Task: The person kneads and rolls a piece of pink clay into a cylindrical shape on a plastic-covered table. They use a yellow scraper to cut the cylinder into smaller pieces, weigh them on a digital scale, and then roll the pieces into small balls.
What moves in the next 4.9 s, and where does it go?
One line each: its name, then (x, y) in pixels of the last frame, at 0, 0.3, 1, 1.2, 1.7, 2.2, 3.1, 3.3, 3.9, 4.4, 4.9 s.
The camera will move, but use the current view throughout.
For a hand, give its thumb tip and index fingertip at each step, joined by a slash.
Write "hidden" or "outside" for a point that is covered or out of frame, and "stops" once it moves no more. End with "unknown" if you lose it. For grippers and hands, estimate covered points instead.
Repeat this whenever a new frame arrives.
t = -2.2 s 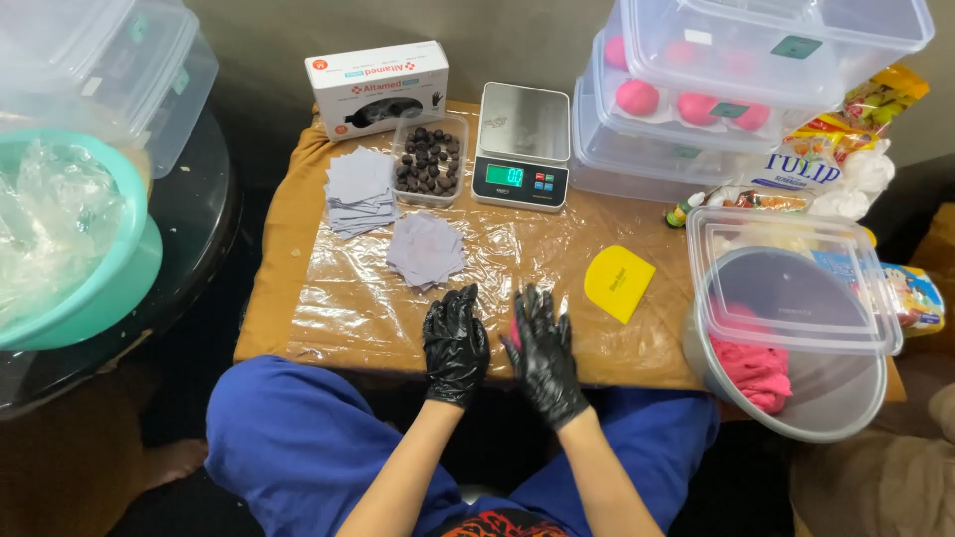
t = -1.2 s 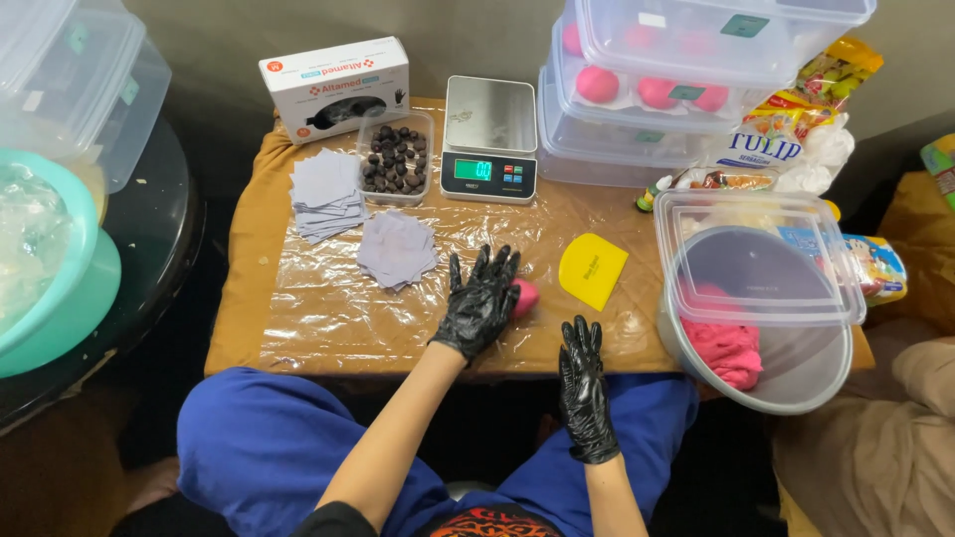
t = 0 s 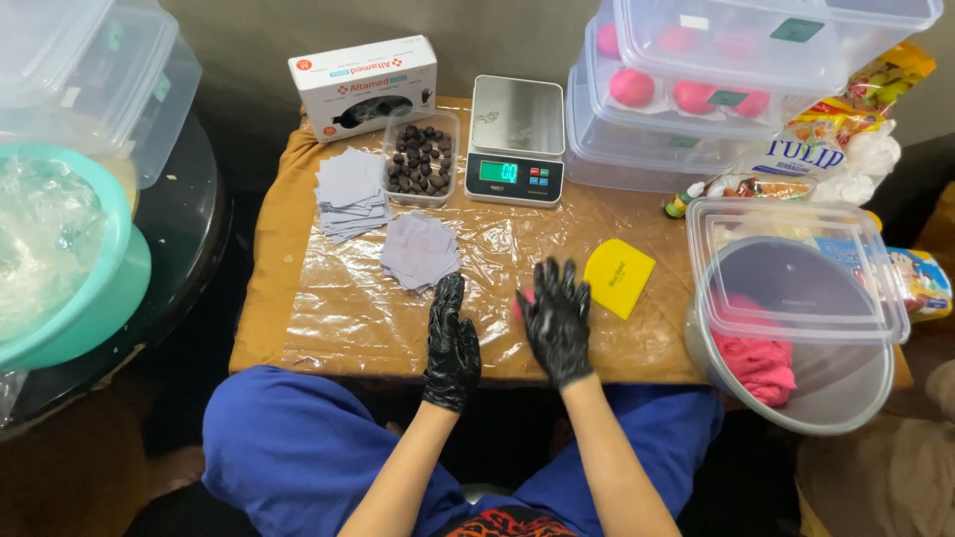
pink clay piece: (530, 304) (525, 306) (515, 309) (538, 283) (529, 303) (516, 304) (497, 310) (501, 314) (510, 324) (518, 332) (522, 308)
left hand: (469, 316)/(462, 285) (469, 312)/(461, 281) (468, 315)/(467, 284) (475, 317)/(472, 284) (472, 315)/(470, 284) (472, 318)/(470, 286) (459, 318)/(463, 286) (463, 315)/(460, 284) (523, 319)/(523, 282) (543, 409)/(529, 344) (534, 327)/(525, 276)
right hand: (517, 292)/(536, 260) (469, 311)/(486, 275) (484, 338)/(495, 299) (521, 277)/(547, 250) (511, 319)/(539, 285) (495, 326)/(520, 289) (477, 317)/(494, 278) (476, 246)/(513, 223) (518, 323)/(514, 286) (518, 400)/(526, 353) (524, 321)/(525, 280)

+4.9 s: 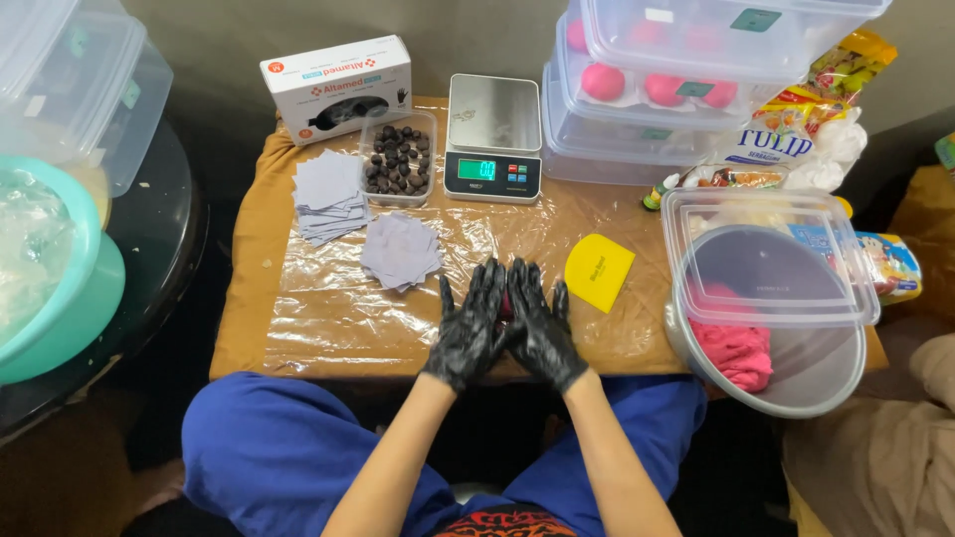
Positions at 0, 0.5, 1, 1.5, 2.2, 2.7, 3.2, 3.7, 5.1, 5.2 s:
pink clay piece: (506, 304) (499, 295) (504, 323) (492, 321) (500, 290) (501, 285) (512, 318) (516, 303) (482, 286) (487, 280)
left hand: (518, 322)/(508, 272) (463, 310)/(445, 267) (445, 313)/(439, 275) (475, 336)/(478, 296) (493, 308)/(484, 259) (503, 304)/(476, 253) (513, 370)/(499, 306) (551, 311)/(522, 251) (441, 368)/(428, 317) (442, 372)/(426, 324)
right hand: (508, 317)/(508, 276) (464, 285)/(490, 242) (469, 346)/(495, 306) (480, 343)/(494, 303) (487, 301)/(512, 256) (494, 289)/(521, 250) (507, 368)/(532, 319) (544, 367)/(567, 328) (441, 280)/(477, 243) (442, 273)/(479, 237)

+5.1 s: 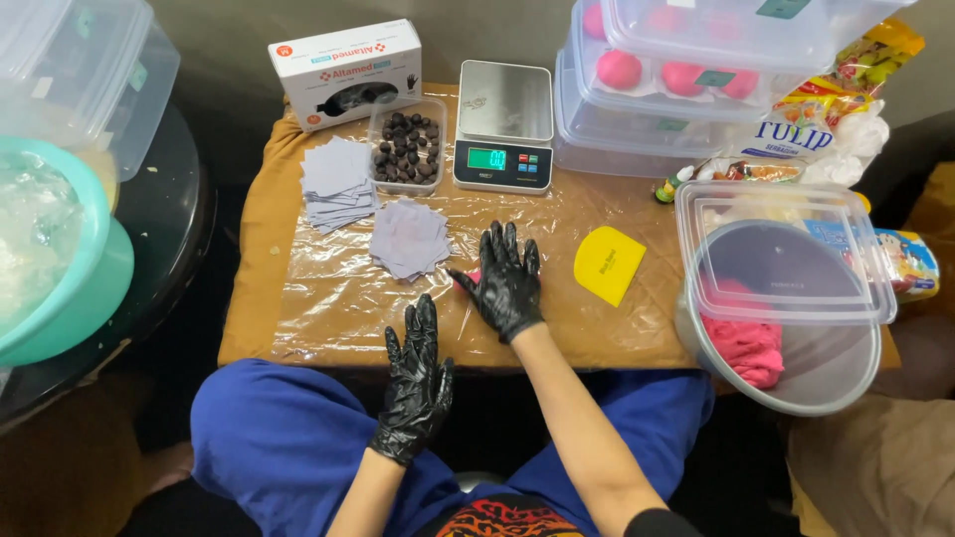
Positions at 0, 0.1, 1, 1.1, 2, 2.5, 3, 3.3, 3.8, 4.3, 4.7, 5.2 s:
pink clay piece: (489, 279) (495, 273) (500, 293) (500, 308) (493, 314) (494, 320) (498, 275) (495, 311) (498, 303) (500, 293) (497, 314) (496, 330)
left hand: (447, 361)/(435, 309) (448, 364)/(433, 317) (494, 327)/(486, 276) (493, 354)/(487, 298) (457, 357)/(431, 311) (464, 363)/(445, 311) (498, 303)/(492, 256) (499, 374)/(489, 316) (485, 353)/(462, 301) (508, 375)/(498, 315) (502, 359)/(490, 302) (490, 389)/(482, 338)
right hand: (448, 272)/(485, 235) (449, 265)/(487, 229) (492, 316)/(514, 269) (495, 351)/(520, 302) (462, 346)/(492, 295) (476, 373)/(498, 319) (486, 288)/(503, 248) (506, 365)/(524, 315) (510, 336)/(534, 293) (483, 317)/(497, 275) (504, 342)/(528, 297) (521, 379)/(541, 330)

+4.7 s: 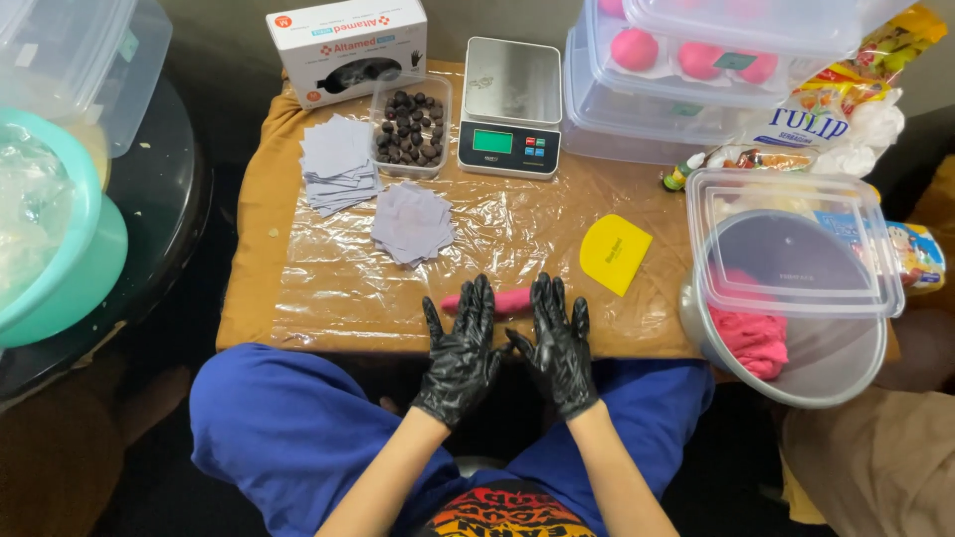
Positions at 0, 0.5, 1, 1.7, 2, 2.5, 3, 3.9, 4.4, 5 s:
pink clay piece: (500, 301) (499, 317) (502, 340) (522, 295) (521, 286) (519, 275) (520, 267) (517, 275) (516, 281) (517, 284)
left hand: (505, 347)/(493, 289) (492, 377)/(485, 326) (495, 367)/(491, 312) (494, 302)/(500, 285) (501, 321)/(510, 277) (520, 309)/(527, 264) (516, 294)/(512, 245) (496, 308)/(478, 256) (483, 324)/(455, 271) (483, 328)/(461, 275)
right hand: (507, 330)/(532, 285) (524, 368)/(545, 318) (507, 373)/(518, 331) (539, 298)/(543, 282) (542, 313)/(540, 277) (503, 302)/(522, 258) (513, 279)/(537, 237) (529, 292)/(558, 255) (572, 313)/(597, 276) (541, 317)/(572, 276)

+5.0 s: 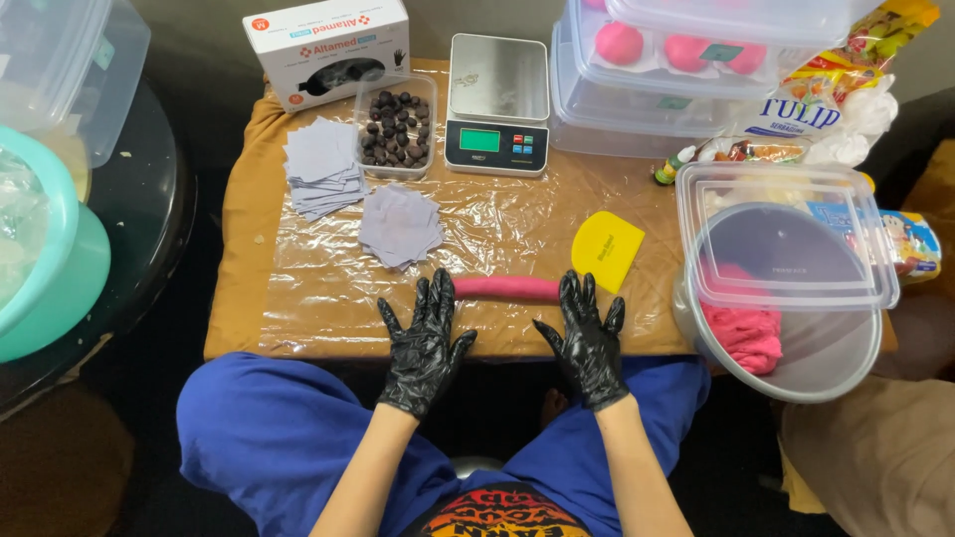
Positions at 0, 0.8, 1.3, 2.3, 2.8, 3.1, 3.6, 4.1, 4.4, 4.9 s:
yellow scraper: (610, 257) (617, 260) (615, 272) (606, 266) (594, 259) (582, 266) (555, 245) (566, 303) (542, 265) (524, 240)
left hand: (474, 332)/(450, 280) (435, 292)/(430, 257) (433, 292)/(431, 261) (442, 294)/(441, 264) (448, 292)/(440, 262) (458, 298)/(446, 262) (451, 294)/(447, 265) stops
right hand: (532, 320)/(563, 278) (590, 288)/(593, 269) (585, 292)/(623, 269) (583, 292)/(654, 257) (589, 262)/(622, 238) (583, 265)/(611, 250) (552, 261)/(576, 236) (569, 302)/(591, 281) (545, 274)/(568, 253) (526, 263)/(541, 233)

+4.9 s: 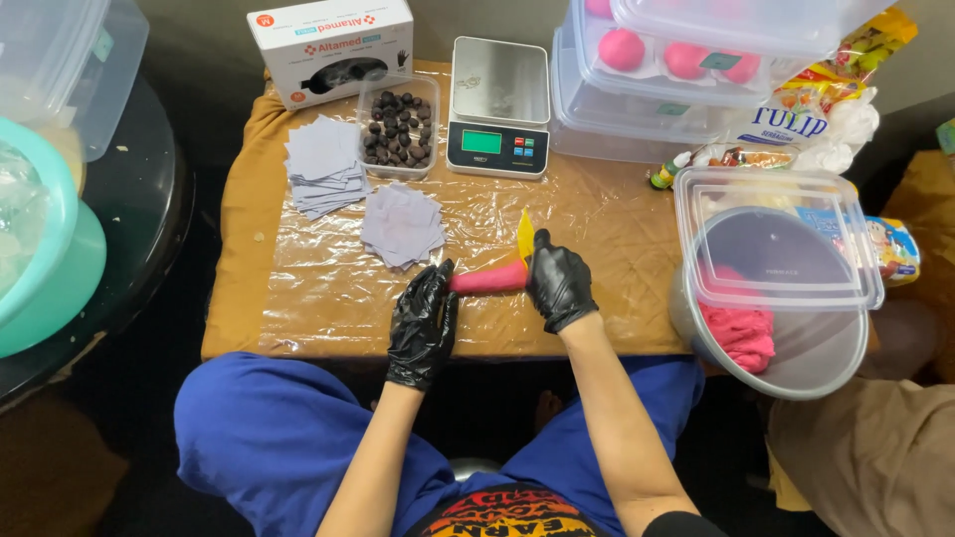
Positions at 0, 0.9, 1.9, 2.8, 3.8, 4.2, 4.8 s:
yellow scraper: (527, 240) (507, 258) (528, 310) (472, 244) (447, 228) (477, 290) (613, 224)
right hand: (528, 263)/(543, 233) (514, 286)/(525, 254) (530, 309)/(550, 288) (480, 258)/(495, 246) (453, 264)/(465, 225) (478, 288)/(499, 271) (610, 221)/(638, 215)

